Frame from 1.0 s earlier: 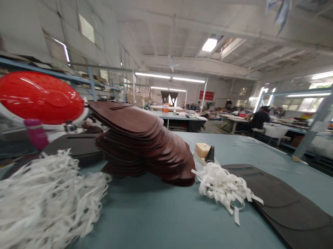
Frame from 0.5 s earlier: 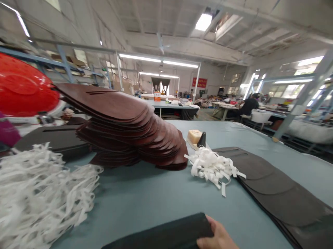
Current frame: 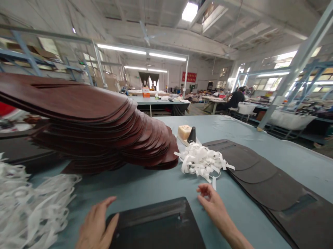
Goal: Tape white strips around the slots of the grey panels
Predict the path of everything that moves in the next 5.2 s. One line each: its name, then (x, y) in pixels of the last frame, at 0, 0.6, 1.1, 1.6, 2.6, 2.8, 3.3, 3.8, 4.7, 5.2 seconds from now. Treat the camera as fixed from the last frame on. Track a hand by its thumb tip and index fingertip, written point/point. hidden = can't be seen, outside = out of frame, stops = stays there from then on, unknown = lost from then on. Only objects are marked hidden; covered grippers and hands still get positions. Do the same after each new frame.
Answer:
wide white strip: hidden (185, 167) (172, 195) outside outside (151, 246) (155, 234) (151, 235) (147, 236) (141, 236)
left hand: (120, 212)/(118, 200) (184, 171)/(184, 174) unknown
right hand: (199, 195)/(198, 189) (192, 170)/(188, 160) (196, 169)/(193, 157) outside (183, 238)/(186, 244) unknown

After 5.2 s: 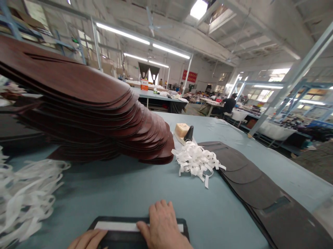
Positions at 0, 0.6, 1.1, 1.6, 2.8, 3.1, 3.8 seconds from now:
grey slotted panel: (130, 242) outside outside outside outside outside outside
wide white strip: (133, 227) (141, 232) (130, 245) (123, 241) (120, 240) (135, 247) (130, 246)
right hand: (140, 224)/(148, 214) (111, 235)/(110, 227) (178, 238)/(169, 231) (138, 227)/(138, 230) (134, 241)/(129, 234) outside/(166, 240) (154, 248)/(143, 236)

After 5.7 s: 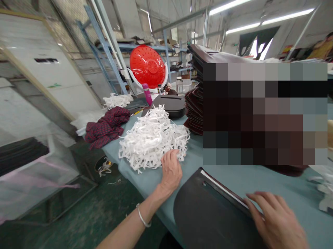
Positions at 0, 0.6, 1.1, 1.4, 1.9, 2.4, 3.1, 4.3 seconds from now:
narrow white strip: hidden (186, 157) (190, 159) (192, 159) (235, 203) (245, 236) (240, 219) (240, 218)
left hand: (177, 162)/(181, 153) (183, 160)/(188, 152) (181, 158)/(186, 153) (181, 157)/(185, 152) (231, 204)/(232, 188) (213, 204)/(211, 209) (203, 185)/(203, 188) (208, 208)/(217, 196)
right hand: (237, 193)/(235, 189) (189, 160)/(188, 163) (196, 161)/(195, 162) (195, 162)/(200, 169) (248, 212)/(249, 219) outside outside outside

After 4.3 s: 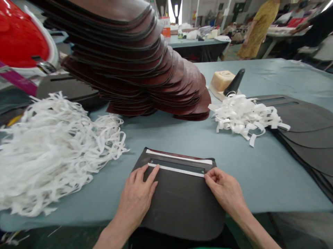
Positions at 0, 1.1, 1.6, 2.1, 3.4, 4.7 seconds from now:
grey slotted panel: (177, 195) (177, 195) (168, 175) (161, 177) (170, 194) (170, 194)
narrow white strip: (177, 170) (194, 174) (179, 172) (161, 167) (140, 186) (156, 188)
right hand: (208, 176)/(209, 183) (202, 181)/(201, 183) (179, 172)/(178, 168) (181, 170)/(182, 171) (155, 166)/(152, 164) (198, 193)/(191, 183)

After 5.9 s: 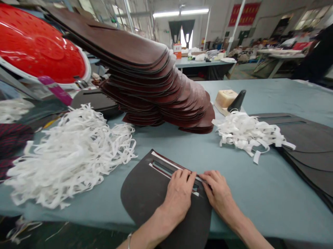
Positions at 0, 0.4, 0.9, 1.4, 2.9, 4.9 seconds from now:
grey slotted panel: (161, 199) (162, 197) (163, 180) hidden (162, 171) (162, 171)
narrow white strip: hidden hidden hidden (121, 157) (182, 185) (175, 190)
left hand: (188, 184)/(197, 173) (194, 184)/(198, 177) (189, 210)/(188, 212) (118, 161)/(126, 153) (181, 178)/(184, 176) (141, 185)/(142, 188)
right hand: (205, 180)/(199, 177) (203, 184)/(198, 182) (195, 211)/(194, 219) unknown

